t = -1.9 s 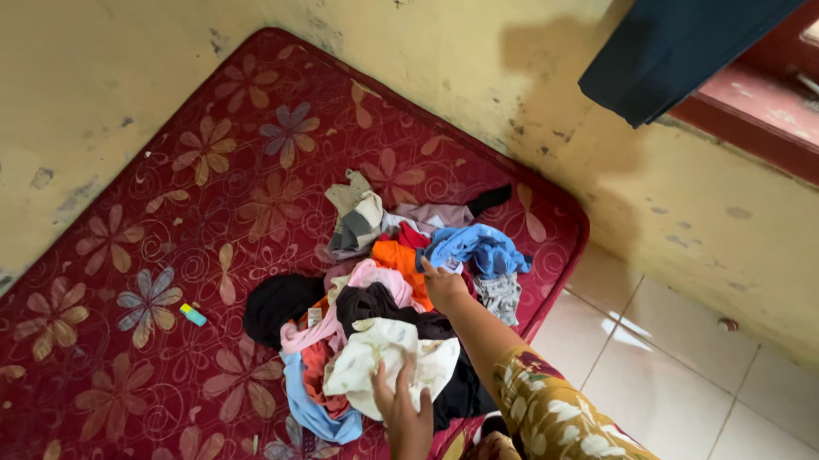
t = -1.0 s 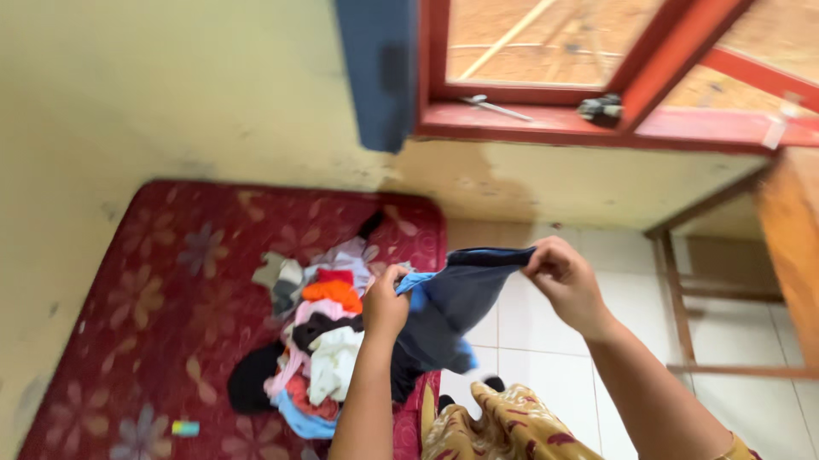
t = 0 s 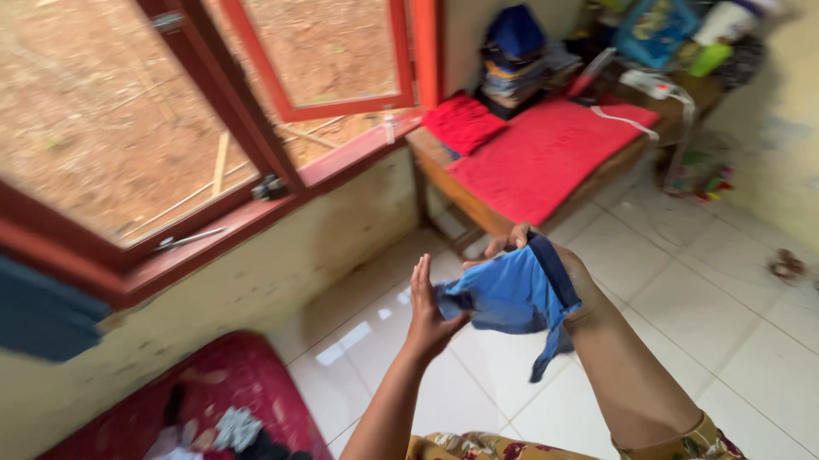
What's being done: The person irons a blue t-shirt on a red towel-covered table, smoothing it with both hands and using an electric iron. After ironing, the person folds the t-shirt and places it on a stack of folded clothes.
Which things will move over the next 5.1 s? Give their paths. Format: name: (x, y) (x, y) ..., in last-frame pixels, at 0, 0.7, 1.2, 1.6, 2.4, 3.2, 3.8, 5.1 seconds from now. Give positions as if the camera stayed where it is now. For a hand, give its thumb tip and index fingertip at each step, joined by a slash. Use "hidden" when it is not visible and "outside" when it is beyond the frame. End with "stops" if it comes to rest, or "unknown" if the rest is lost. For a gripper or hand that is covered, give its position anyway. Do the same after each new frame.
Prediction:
blue t-shirt with navy trim: (512, 294) (594, 178) (626, 102) (613, 94) (540, 155) (539, 154) (537, 145) (541, 147)
electric clothes iron: (590, 79) (590, 79) (590, 79) (590, 79) (590, 79) (590, 79) (590, 79) (568, 83)
left hand: (471, 313)/(426, 260) (486, 192)/(490, 197) (546, 138)/(539, 145) (543, 111)/(534, 115) (556, 181)/(551, 174) (569, 141)/(545, 132) (553, 134)/(530, 123) (549, 154)/(528, 146)
right hand: (540, 236)/(521, 243) (701, 168)/(697, 156) (700, 122)/(714, 104) (640, 81)/(634, 74) (586, 169)/(587, 165) (565, 148)/(569, 147) (550, 144)/(538, 134) (567, 104)/(569, 103)

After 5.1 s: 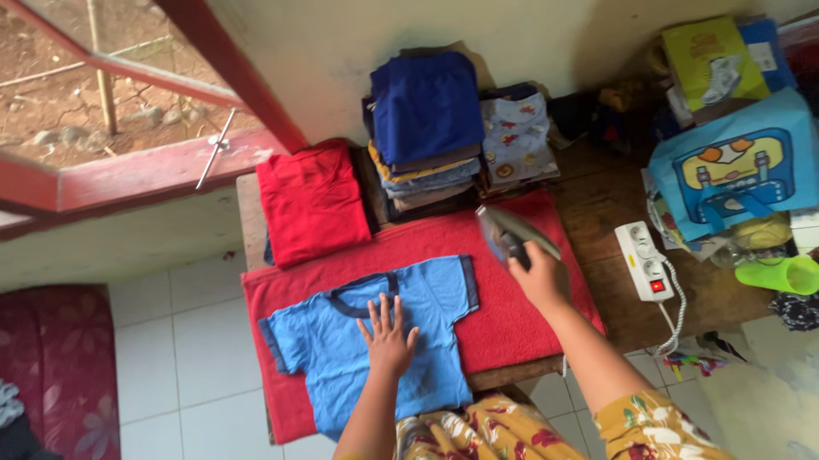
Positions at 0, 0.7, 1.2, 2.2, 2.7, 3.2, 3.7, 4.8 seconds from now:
electric clothes iron: (517, 239) (449, 290) (454, 271) (446, 296) (448, 298) (463, 291) (444, 314) (406, 308)
left hand: (419, 328)/(397, 296) (425, 344)/(398, 299) (423, 345)/(397, 301) (423, 343)/(397, 299) (424, 343)/(398, 300) (423, 342)/(396, 299) (385, 287)/(378, 261) (417, 247)/(417, 247)
right hand: (509, 259)/(524, 250) (442, 287)/(458, 277) (453, 262)/(472, 259) (441, 292)/(455, 279) (444, 296)/(455, 282) (457, 277)/(472, 270) (437, 306)/(455, 297) (404, 302)/(421, 307)

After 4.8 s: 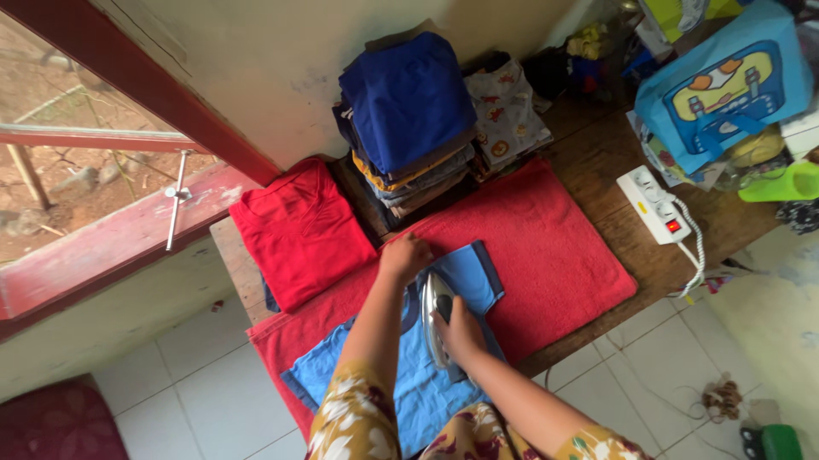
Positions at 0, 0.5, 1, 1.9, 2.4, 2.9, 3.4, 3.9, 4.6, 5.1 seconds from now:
electric clothes iron: (439, 319) (433, 323) (442, 332) (459, 346) (446, 346) (427, 354) (400, 373) (370, 391) (366, 367) (360, 375)
left hand: (426, 253)/(424, 252) (383, 281)/(382, 279) (390, 275)/(387, 274) (380, 394)/(372, 377) (373, 428)/(357, 433) (355, 448)/(353, 450) (304, 377)/(295, 368) (288, 374)/(283, 375) (291, 370)/(289, 371) (292, 369)/(290, 369)
right hand: (434, 314)/(451, 312) (429, 316)/(448, 308) (437, 325)/(455, 316) (455, 340)/(470, 327) (449, 358)/(445, 340) (425, 361)/(425, 350) (399, 376)/(398, 366) (354, 392)/(369, 367) (355, 365)/(376, 347) (347, 375)/(366, 353)

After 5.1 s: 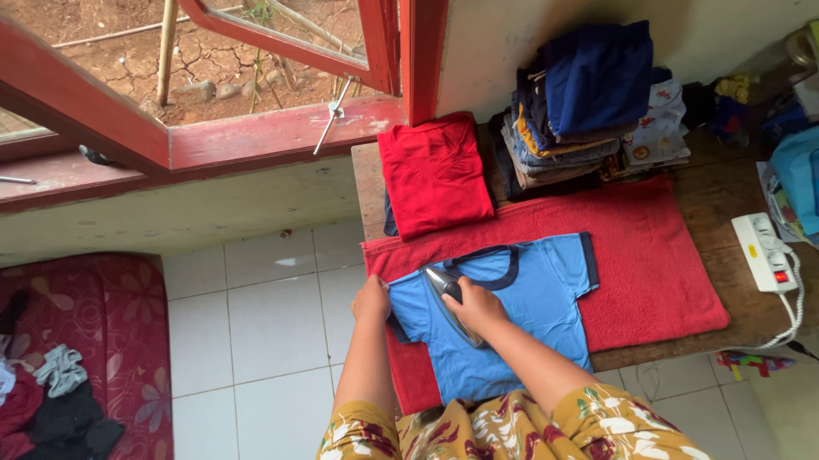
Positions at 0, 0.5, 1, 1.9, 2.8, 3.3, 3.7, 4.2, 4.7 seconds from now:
electric clothes iron: (456, 304) (461, 310) (438, 301) (430, 296) (455, 328) (483, 330) (484, 322) (489, 330) (492, 325)
left hand: (386, 285)/(381, 286) (386, 285)/(382, 285) (382, 288)/(377, 288) (381, 285)/(374, 288) (377, 284)/(373, 289) (376, 281)/(370, 285) (408, 337)/(407, 349) (456, 382)/(449, 390) (454, 385)/(445, 395)
right hand: (446, 298)/(464, 288) (453, 309)/(467, 295) (426, 302)/(439, 286) (419, 300)/(429, 280) (449, 339)/(455, 320) (476, 344)/(484, 324) (476, 343)/(482, 325) (488, 352)/(484, 331) (483, 348)/(486, 328)

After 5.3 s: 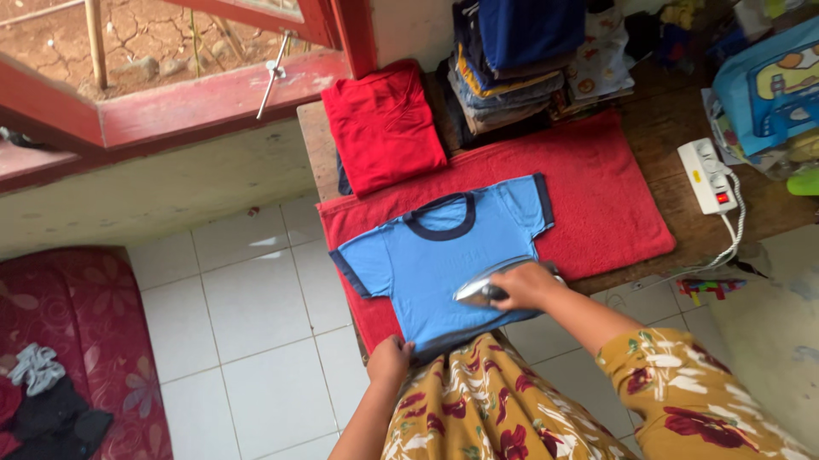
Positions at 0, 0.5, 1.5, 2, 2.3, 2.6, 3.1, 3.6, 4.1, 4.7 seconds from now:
electric clothes iron: (496, 285) (545, 267) (544, 221) (512, 270) (504, 245) (512, 276) (478, 267) (526, 253) (640, 147) (637, 155)
left hand: (412, 342)/(402, 350) (445, 316)/(446, 278) (560, 310)/(555, 302) (561, 355)/(559, 339) (435, 364)/(432, 355) (421, 352)/(408, 351) (393, 328)/(387, 319) (437, 306)/(431, 274) (472, 301)/(478, 265) (370, 260)/(358, 231)
right hand: (494, 305)/(500, 285) (542, 255)/(562, 248) (555, 223)/(552, 203) (520, 280)/(514, 264) (508, 252)/(509, 236) (520, 279)/(525, 266) (479, 267)/(480, 256) (536, 252)/(543, 242) (646, 149)/(669, 144) (610, 175)/(617, 179)

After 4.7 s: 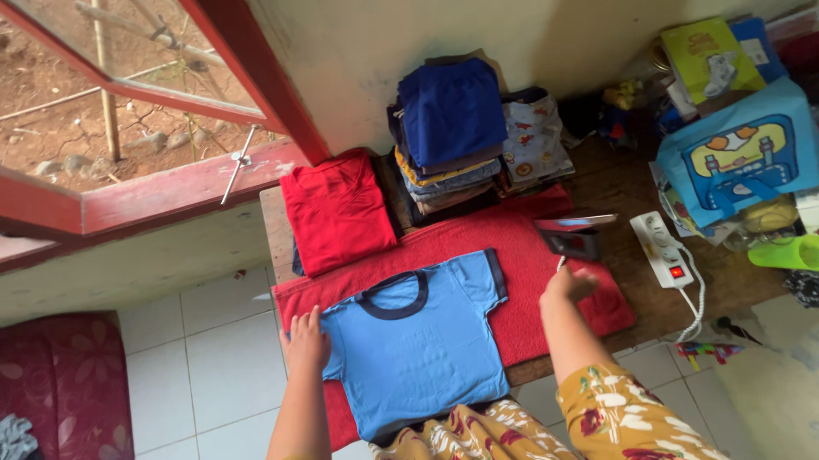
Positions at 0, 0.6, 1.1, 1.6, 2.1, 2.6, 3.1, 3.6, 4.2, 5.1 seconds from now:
blue t-shirt with navy trim: (412, 342) (421, 361) (396, 325) (391, 296) (393, 288) (393, 296) (394, 300) stops
electric clothes iron: (573, 236) (573, 236) (573, 236) (573, 236) (573, 236) (573, 236) (573, 236) (571, 242) (402, 307) (372, 321)
left hand: (324, 335)/(314, 307) (296, 402)/(316, 384) (246, 322)/(258, 310) (267, 266)/(262, 267) (354, 368)/(342, 375) (351, 379)/(341, 374) (350, 383)/(347, 386) (355, 390)/(347, 395) (363, 395)/(357, 402) (363, 399)/(357, 404)
right hand: (559, 256)/(566, 259) (520, 317)/(509, 297) (513, 244)/(505, 217) (477, 226)/(482, 219) (475, 328)/(487, 326) (484, 336)/(492, 327) (489, 337)/(503, 335) (572, 252)/(584, 247) (405, 304)/(405, 287) (366, 323)/(369, 305)

